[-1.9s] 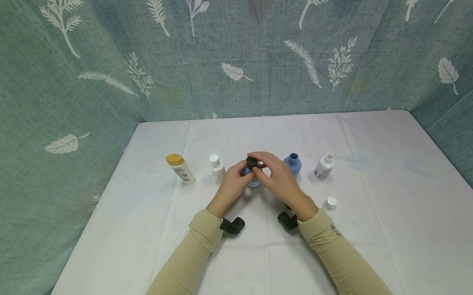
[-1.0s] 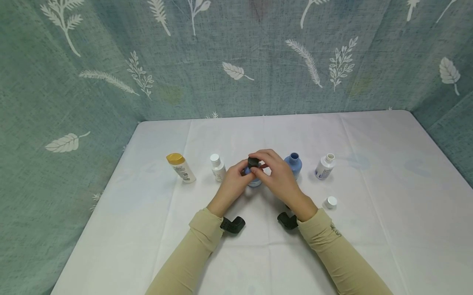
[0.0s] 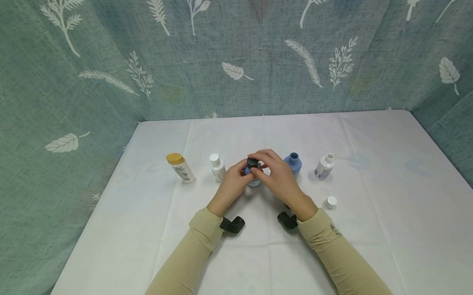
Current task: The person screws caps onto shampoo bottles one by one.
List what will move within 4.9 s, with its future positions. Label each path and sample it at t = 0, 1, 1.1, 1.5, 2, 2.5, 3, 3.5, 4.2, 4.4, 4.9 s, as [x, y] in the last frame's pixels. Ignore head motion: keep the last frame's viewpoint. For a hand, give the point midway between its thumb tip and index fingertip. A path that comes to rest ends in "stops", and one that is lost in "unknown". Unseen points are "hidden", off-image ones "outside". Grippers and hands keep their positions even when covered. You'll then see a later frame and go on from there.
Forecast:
left hand: [249, 168] [248, 168] [248, 168] [248, 166] [246, 161] [246, 154] [254, 154] [275, 154] [287, 158] [287, 159] [281, 160]
right hand: [241, 163] [241, 164] [241, 163] [242, 159] [245, 156] [255, 148] [266, 160] [281, 186] [278, 202] [277, 203] [280, 193]

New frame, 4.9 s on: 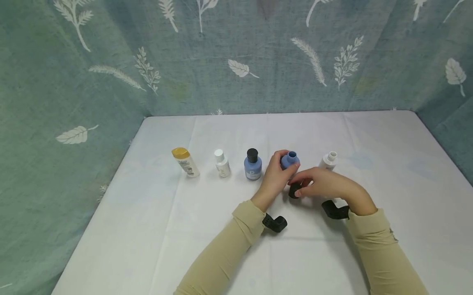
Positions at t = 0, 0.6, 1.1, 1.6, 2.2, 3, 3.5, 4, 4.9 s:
black screw cap: [295, 191] [307, 171] [307, 147] [295, 150] [291, 153] stops
right hand: [283, 189] [295, 167] [295, 145] [286, 148] [281, 152] stops

